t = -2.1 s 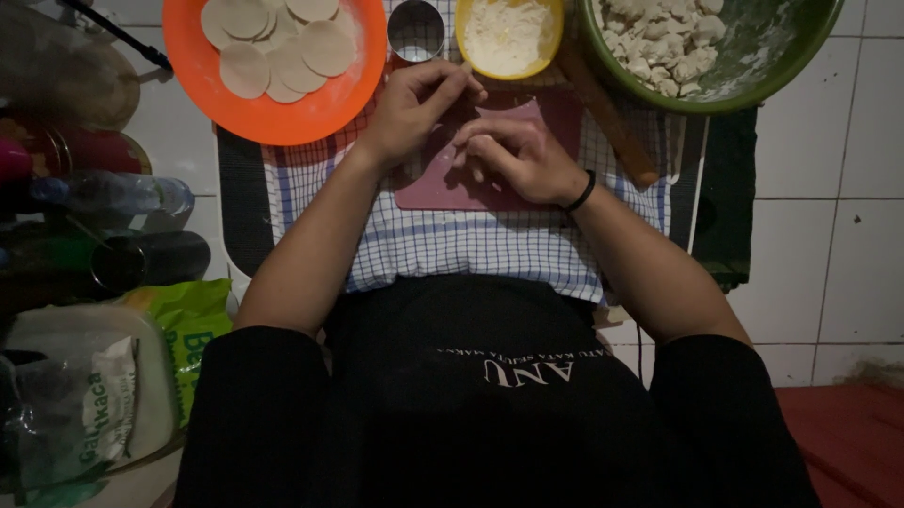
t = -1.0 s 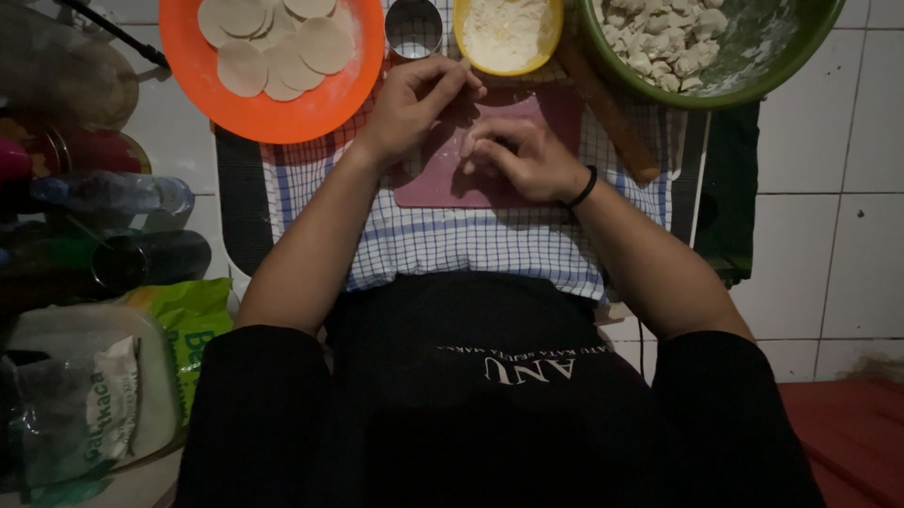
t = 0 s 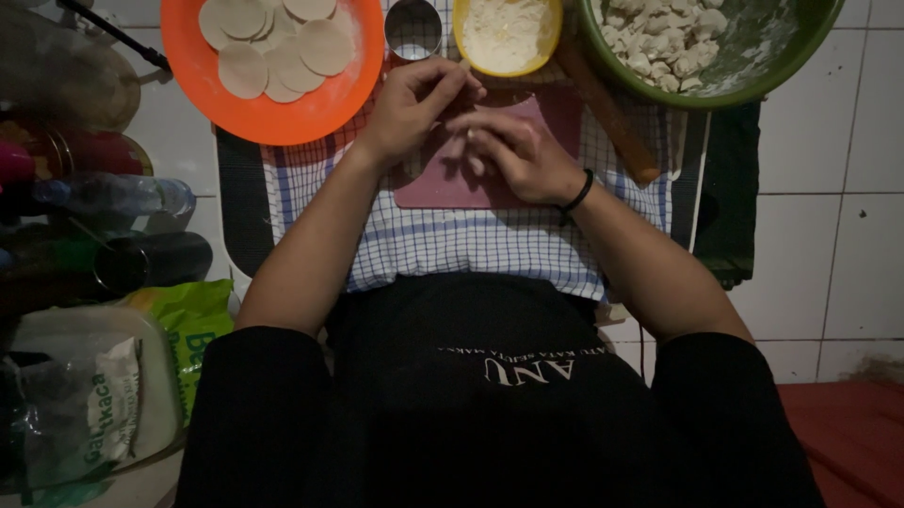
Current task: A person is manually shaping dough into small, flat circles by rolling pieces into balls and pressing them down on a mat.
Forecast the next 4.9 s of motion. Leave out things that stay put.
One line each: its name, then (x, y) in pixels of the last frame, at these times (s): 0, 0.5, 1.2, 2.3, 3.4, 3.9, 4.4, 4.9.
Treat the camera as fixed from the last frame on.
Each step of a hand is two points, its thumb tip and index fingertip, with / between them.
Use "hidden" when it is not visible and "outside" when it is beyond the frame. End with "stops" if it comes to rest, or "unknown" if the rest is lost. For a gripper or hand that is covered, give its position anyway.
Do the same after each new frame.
small white dough piece: (472, 137) (474, 131) (465, 152) (487, 118) (490, 130) (477, 132) hidden hidden
left hand: (460, 76)/(478, 87) (462, 74)/(478, 87) (460, 78)/(475, 87) (464, 79)/(479, 88) (463, 80)/(478, 93) (465, 84)/(483, 92) (472, 78)/(504, 55) (466, 48)/(505, 44)
right hand: (472, 138)/(446, 128) (466, 170)/(446, 111) (471, 154)/(442, 144) (478, 127)/(461, 119) (477, 141)/(464, 95) (480, 146)/(454, 113) (490, 115)/(479, 102) (474, 114)/(469, 47)

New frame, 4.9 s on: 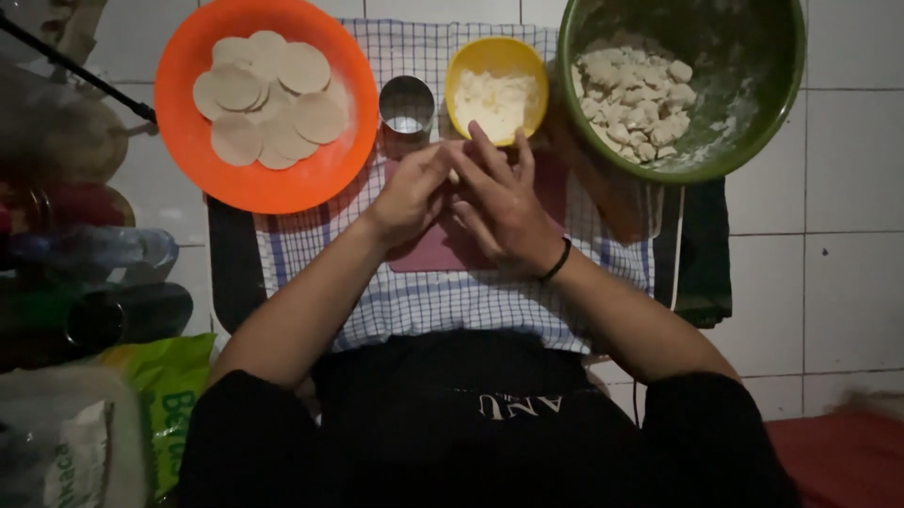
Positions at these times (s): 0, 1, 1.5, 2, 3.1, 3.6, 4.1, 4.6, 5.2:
small white dough piece: hidden (437, 173) (438, 200) (440, 214) (432, 207) (446, 191) (452, 190) (467, 197) (463, 215)
left hand: (448, 151)/(483, 145) (451, 181)/(467, 154) (448, 210)/(468, 206) (449, 224)/(473, 219) (444, 226)/(458, 179) (464, 213)/(461, 175) (458, 208)/(459, 181) (464, 210)/(454, 190) (452, 182)/(456, 163)
right hand: (456, 202)/(451, 148) (470, 165)/(457, 122) (448, 174)/(441, 117) (455, 159)/(438, 132) (482, 200)/(484, 167) (474, 136)/(465, 113) (478, 113)/(465, 101) (449, 201)/(444, 188) (458, 235)/(435, 226)

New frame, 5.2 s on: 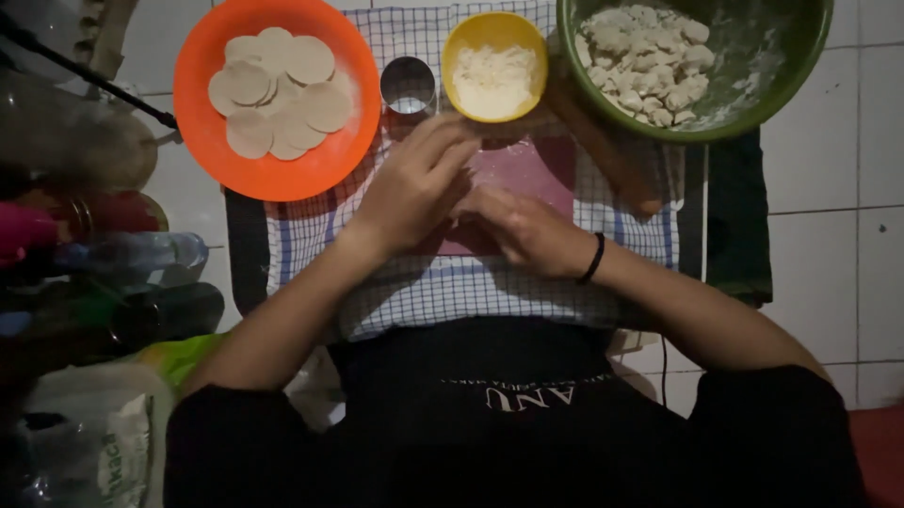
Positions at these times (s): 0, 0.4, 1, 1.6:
small white dough piece: (489, 198) (486, 211) (492, 175) hidden
left hand: (475, 162)/(479, 142) (491, 130)/(484, 119) (458, 142)/(447, 185) (477, 198)/(489, 153)
right hand: (485, 220)/(461, 211) (494, 215)/(469, 205) (488, 187)/(464, 149) (479, 173)/(458, 154)

